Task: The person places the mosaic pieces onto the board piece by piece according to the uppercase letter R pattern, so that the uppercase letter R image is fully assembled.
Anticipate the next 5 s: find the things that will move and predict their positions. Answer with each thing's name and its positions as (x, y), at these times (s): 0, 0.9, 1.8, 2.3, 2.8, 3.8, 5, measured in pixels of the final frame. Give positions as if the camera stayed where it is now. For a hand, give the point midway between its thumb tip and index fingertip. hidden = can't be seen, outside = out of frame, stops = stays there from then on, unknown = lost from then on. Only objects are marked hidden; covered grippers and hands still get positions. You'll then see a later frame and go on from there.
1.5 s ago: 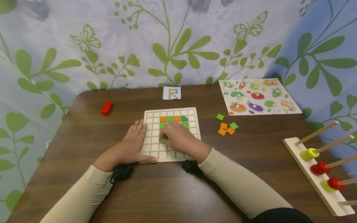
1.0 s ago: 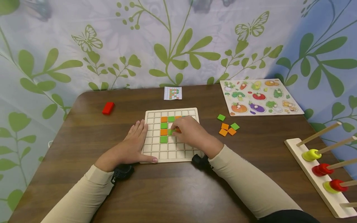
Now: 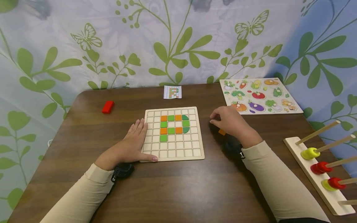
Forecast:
orange square tile: (224, 125) (223, 125) (222, 125) (217, 123) (203, 125) (179, 136) (163, 146)
right hand: (214, 122) (226, 126) (224, 126) (219, 124) (205, 127) (179, 139) (165, 148)

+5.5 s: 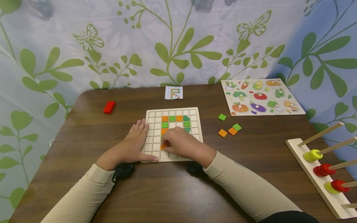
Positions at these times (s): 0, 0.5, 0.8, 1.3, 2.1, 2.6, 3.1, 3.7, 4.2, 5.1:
green square tile: (223, 117) (223, 117) (223, 117) (223, 117) (222, 118) (222, 117) (222, 118) (222, 119) (216, 120) (195, 127)
right hand: (167, 149) (168, 148) (173, 145) (189, 135) (219, 120) (222, 119) (223, 120) (223, 121) (218, 121) (195, 129)

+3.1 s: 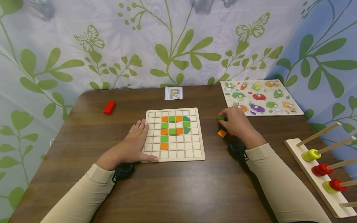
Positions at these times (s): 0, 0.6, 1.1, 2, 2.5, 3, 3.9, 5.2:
green square tile: (221, 118) (221, 120) (216, 120) (194, 127) (177, 136) (165, 150) (162, 155) (163, 154)
right hand: (223, 120) (223, 121) (217, 122) (195, 129) (178, 139) (167, 152) (167, 160) (172, 149)

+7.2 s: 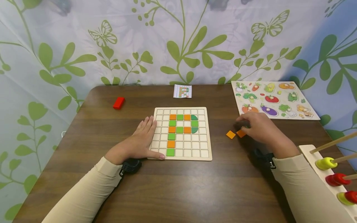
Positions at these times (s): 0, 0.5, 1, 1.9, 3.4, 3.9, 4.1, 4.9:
orange square tile: (241, 133) (241, 133) (239, 132) (234, 128) (180, 136) stops
right hand: (243, 126) (243, 132) (241, 134) (237, 130) (183, 140) (181, 139) (181, 139) (198, 134)

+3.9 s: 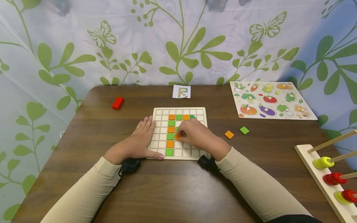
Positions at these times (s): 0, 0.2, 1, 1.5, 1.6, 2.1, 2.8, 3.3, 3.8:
green square tile: (244, 130) (244, 130) (244, 130) hidden hidden hidden (244, 130) (241, 130) (229, 130)
right hand: (180, 139) (180, 139) (197, 134) (226, 127) (230, 127) (242, 129) (245, 132) (241, 131) (229, 132)

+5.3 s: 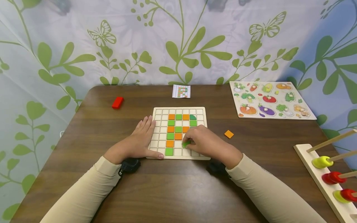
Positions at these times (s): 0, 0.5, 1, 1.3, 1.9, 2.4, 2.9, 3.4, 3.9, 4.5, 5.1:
orange square tile: (229, 134) (229, 134) (229, 134) (229, 134) (229, 134) (229, 134) (228, 134) (229, 135) (226, 135) (211, 139) (196, 147)
right hand: (188, 146) (189, 146) (197, 139) (205, 137) (221, 134) (228, 134) (230, 136) (231, 137) (228, 137) (213, 141) (199, 148)

